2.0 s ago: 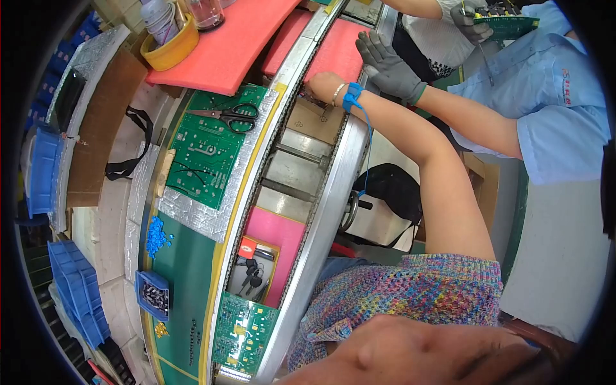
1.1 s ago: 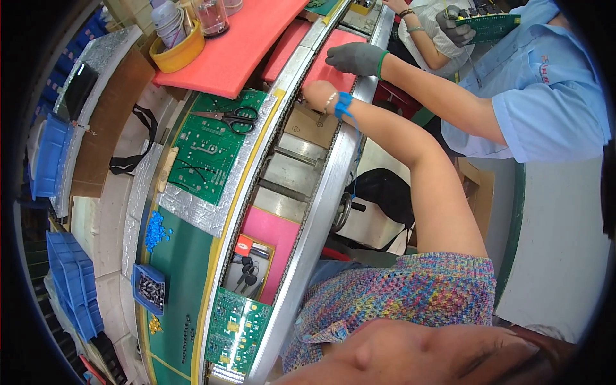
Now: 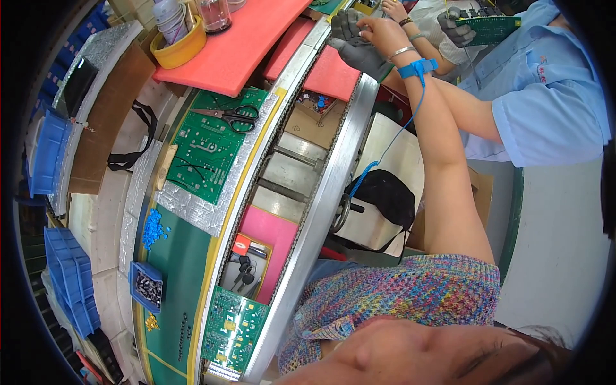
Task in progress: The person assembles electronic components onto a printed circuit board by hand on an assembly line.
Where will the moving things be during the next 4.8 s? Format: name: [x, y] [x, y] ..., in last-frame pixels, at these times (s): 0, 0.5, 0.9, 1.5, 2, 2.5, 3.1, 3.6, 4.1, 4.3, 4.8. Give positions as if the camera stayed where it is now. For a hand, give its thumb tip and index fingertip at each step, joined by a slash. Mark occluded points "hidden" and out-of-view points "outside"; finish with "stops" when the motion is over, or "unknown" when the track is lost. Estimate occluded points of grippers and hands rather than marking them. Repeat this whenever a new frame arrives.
left hand: [225, 384]/outside [227, 383]/outside [227, 384]/outside [227, 384]/outside [224, 384]/outside [225, 383]/outside [225, 383]/outside [281, 198]/[280, 181] [321, 101]/[320, 105] [327, 97]/[328, 104] [323, 92]/[324, 99]
right hand: [360, 32]/[361, 29] [313, 114]/[320, 108] [317, 117]/[319, 111] [313, 118]/[316, 111] [311, 118]/[311, 112] [320, 106]/[321, 101] [366, 95]/[361, 93] [352, 100]/[346, 98] [373, 96]/[355, 92] stops

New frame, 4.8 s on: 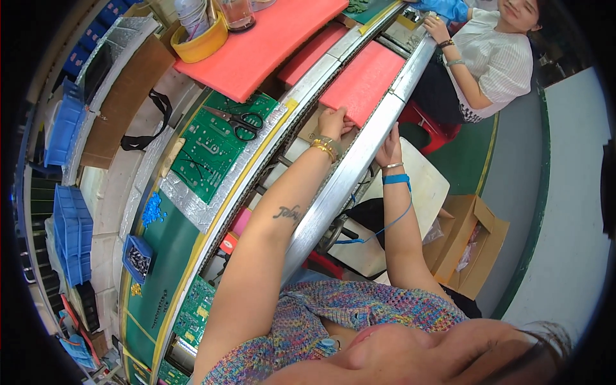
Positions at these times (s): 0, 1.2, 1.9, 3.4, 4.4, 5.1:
left hand: [346, 105]/[346, 112] [329, 113]/[326, 114] [325, 114]/[329, 114] [240, 290]/[243, 282] [245, 330]/[247, 325] [255, 319]/[255, 311]
right hand: [397, 121]/[377, 114] [420, 92]/[401, 95] [417, 102]/[390, 100] [268, 132]/[268, 127] [310, 119]/[312, 118] [366, 121]/[365, 118]

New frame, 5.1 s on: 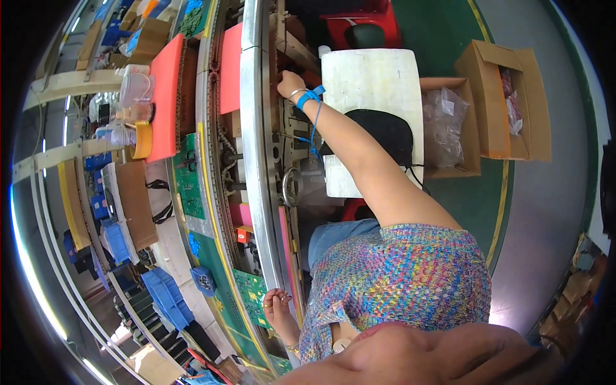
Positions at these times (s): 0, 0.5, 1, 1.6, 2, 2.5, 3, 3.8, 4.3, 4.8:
left hand: [274, 298]/[274, 292] [287, 283]/[285, 276] [261, 315]/[250, 316] [275, 326]/[265, 329] [292, 332]/[291, 334] [291, 338]/[288, 337] [288, 336]/[285, 333] [208, 286]/[205, 284] [209, 278]/[209, 277] [202, 279]/[201, 275]
right hand: [279, 84]/[280, 81] [302, 65]/[301, 61] [229, 283]/[232, 310] [242, 305]/[248, 324] [284, 325]/[286, 320] [251, 281]/[242, 283] [289, 321]/[283, 319] [201, 270]/[200, 269] [205, 278]/[202, 279] [217, 283]/[216, 280]

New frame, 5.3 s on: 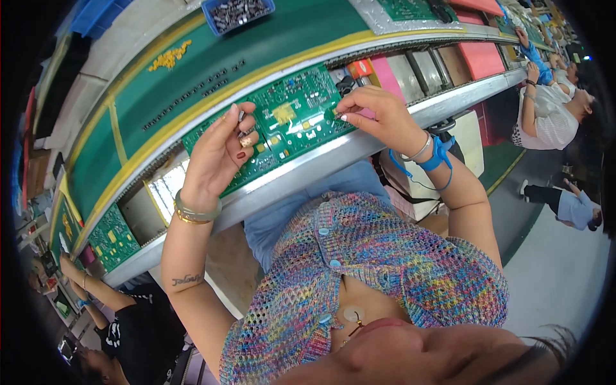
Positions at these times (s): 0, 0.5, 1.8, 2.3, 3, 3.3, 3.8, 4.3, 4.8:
black cylindrical capacitor: [241, 115] [270, 133] [266, 141] [270, 136] [275, 137] [267, 154] [262, 163] stops
black cylindrical capacitor: hidden hidden hidden hidden [233, 144] [235, 163] [238, 193] [255, 167] [254, 167]
left hand: [231, 103]/[253, 105] [264, 138]/[275, 128] [260, 130]/[278, 134] [265, 132]/[281, 131] [240, 142]/[249, 123] [222, 191]/[231, 182] [243, 196]/[235, 181] [252, 175]/[248, 167] [251, 174]/[249, 166]
right hand: [348, 116]/[344, 108] [351, 125]/[346, 118] [356, 121]/[355, 112] [353, 123]/[351, 115] [289, 139]/[283, 133] [279, 153]/[272, 149] [279, 160]/[267, 156] [313, 166]/[312, 161] [309, 169]/[308, 164]

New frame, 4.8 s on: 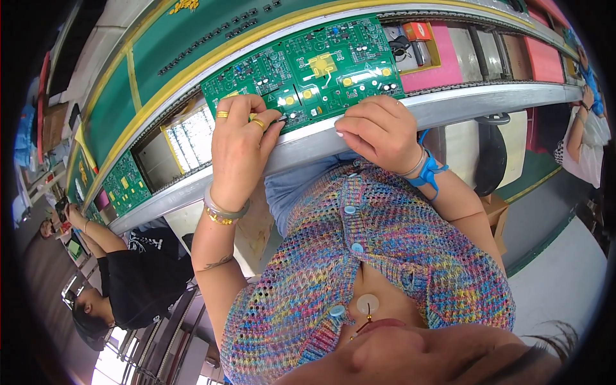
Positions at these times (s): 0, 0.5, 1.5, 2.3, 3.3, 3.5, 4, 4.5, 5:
green circuit board: [303, 79] [303, 79] [455, 49] [490, 45] stops
green circuit board: [125, 184] [125, 184] [139, 160] [271, 90] stops
small black square component: hidden hidden [278, 0] [277, 6] [321, 45] [320, 45] [320, 45] hidden hidden
small black square component: hidden hidden hidden hidden [237, 35] [237, 35] [237, 35] [224, 41] [225, 87]
left hand: [278, 126]/[276, 116] [264, 137]/[260, 114] [135, 188]/[128, 183] [229, 57]/[225, 52] [234, 41]/[233, 35] [234, 40]/[233, 34] [236, 39]/[234, 34] [223, 48]/[219, 43] [223, 94]/[221, 88]
right hand: [345, 131]/[345, 125] [338, 139]/[335, 130] [378, 104]/[382, 69] [292, 6]/outside [335, 49]/[334, 42] [334, 50]/[332, 43] [336, 50]/[331, 43] outside outside

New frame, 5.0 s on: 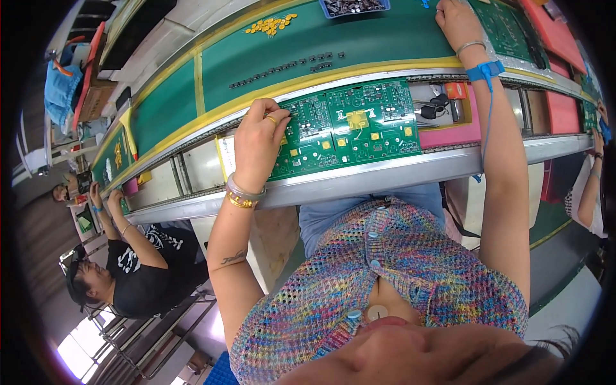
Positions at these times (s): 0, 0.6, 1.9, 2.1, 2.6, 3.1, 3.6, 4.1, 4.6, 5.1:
small blue disc capacitor: hidden [434, 6] [367, 89] stops
small yellow disc capacitor: hidden hidden [276, 42] [303, 132] [339, 160] [332, 161] [330, 162] [328, 161] [327, 162] hidden
left hand: [287, 122]/[286, 115] [295, 121]/[294, 113] [273, 48]/[270, 42] [300, 131]/[297, 127] [342, 166]/[334, 166] [334, 166]/[328, 167] [333, 166]/[326, 167] [332, 165]/[326, 168] [328, 165]/[322, 167] [319, 158]/[311, 156]
right hand: [441, 12]/[444, 14] [439, 11]/[441, 8] [380, 84]/[389, 84] [429, 14]/[436, 13] [418, 8]/[424, 6] [416, 7]/[418, 5] [416, 4]/[416, 3] [415, 4]/[416, 3] [416, 3]/[417, 2] [421, 2]/[422, 1]

